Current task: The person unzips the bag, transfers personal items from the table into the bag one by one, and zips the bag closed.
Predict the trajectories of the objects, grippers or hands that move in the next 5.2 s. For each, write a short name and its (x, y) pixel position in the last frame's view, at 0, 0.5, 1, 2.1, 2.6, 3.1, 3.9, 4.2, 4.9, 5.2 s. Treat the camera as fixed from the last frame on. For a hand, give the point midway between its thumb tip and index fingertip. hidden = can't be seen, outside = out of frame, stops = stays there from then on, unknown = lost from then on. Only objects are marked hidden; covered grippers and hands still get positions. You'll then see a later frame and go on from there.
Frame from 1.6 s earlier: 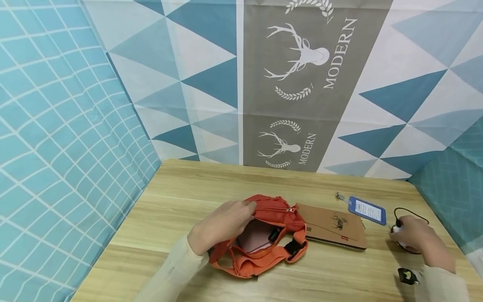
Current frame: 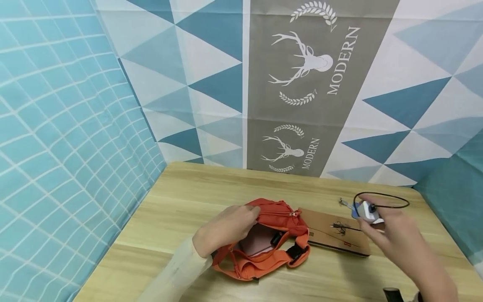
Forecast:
white charger with black cable: (368, 211) (313, 223) (267, 239) (263, 235) (256, 231) (256, 231) (258, 232) hidden hidden hidden
left hand: (252, 223) (252, 224) (249, 222) (252, 221) (251, 222) (252, 225) (238, 228) unknown
right hand: (356, 211) (303, 222) (259, 238) (258, 243) (254, 250) (235, 256) (229, 266) (226, 260) (226, 248) (232, 250)

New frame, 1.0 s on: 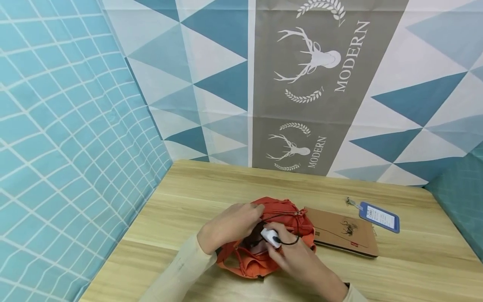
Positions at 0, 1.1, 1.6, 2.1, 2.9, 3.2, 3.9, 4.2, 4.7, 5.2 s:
white charger with black cable: (272, 238) (268, 234) (261, 230) (261, 231) (263, 231) hidden hidden hidden hidden hidden
left hand: (254, 221) (257, 221) (256, 221) (257, 224) (243, 227) unknown
right hand: (264, 237) (263, 242) (259, 249) (240, 255) (233, 264) (230, 259) (231, 247) (237, 249) (250, 249) (261, 245)

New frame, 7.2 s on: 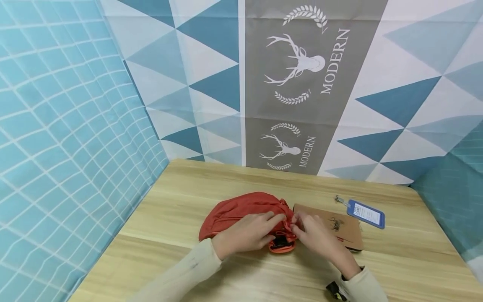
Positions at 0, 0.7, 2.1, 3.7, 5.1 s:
left hand: (275, 230) (276, 219) (259, 220) (199, 227) (238, 219)

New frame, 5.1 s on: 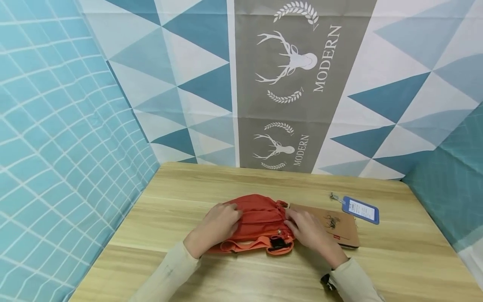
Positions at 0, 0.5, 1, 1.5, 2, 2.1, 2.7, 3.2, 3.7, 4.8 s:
brown zip wallet with deer print: (326, 225) (326, 225) (326, 225) (326, 225) (326, 225) (326, 225) (323, 225) (326, 227) (334, 218) (328, 216)
left hand: (233, 222) (233, 210) (229, 190) (228, 191) (228, 194) (228, 194) (230, 197) (228, 196) (231, 198) (232, 200)
right hand: (282, 224) (245, 236) (233, 240) (237, 240) (266, 235) (277, 230) (302, 226) (308, 218) (320, 203) (326, 209)

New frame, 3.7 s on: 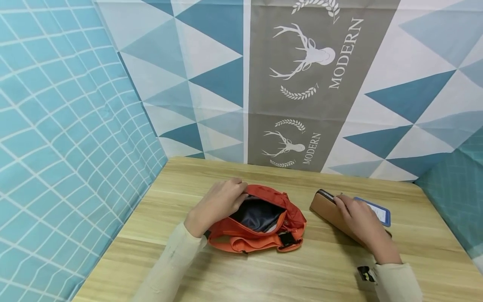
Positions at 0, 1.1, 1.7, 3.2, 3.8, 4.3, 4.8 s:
brown zip wallet with deer print: (345, 219) (341, 218) (321, 203) (250, 224) (253, 221) (256, 219) (262, 210)
left hand: (241, 197) (242, 198) (241, 199) (245, 207) (247, 209) (247, 211) (248, 205)
right hand: (331, 204) (340, 211) (332, 206) (270, 226) (267, 221) (267, 217) (273, 210)

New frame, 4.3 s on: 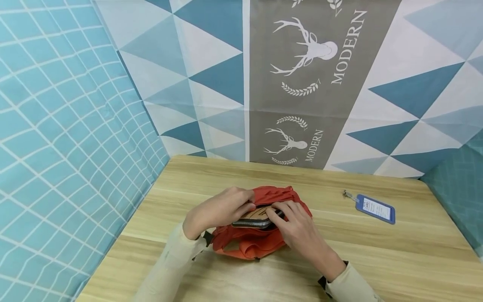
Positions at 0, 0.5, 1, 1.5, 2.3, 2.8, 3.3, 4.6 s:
orange waist bag: (260, 223) (259, 219) (262, 220) (266, 219) (271, 223) (270, 218) stops
brown zip wallet with deer print: (257, 218) (263, 208) (267, 207) (267, 211) (273, 218) (270, 217) stops
right hand: (268, 216) (274, 209) (275, 206) (262, 218) (247, 237) (250, 237) (261, 230) unknown

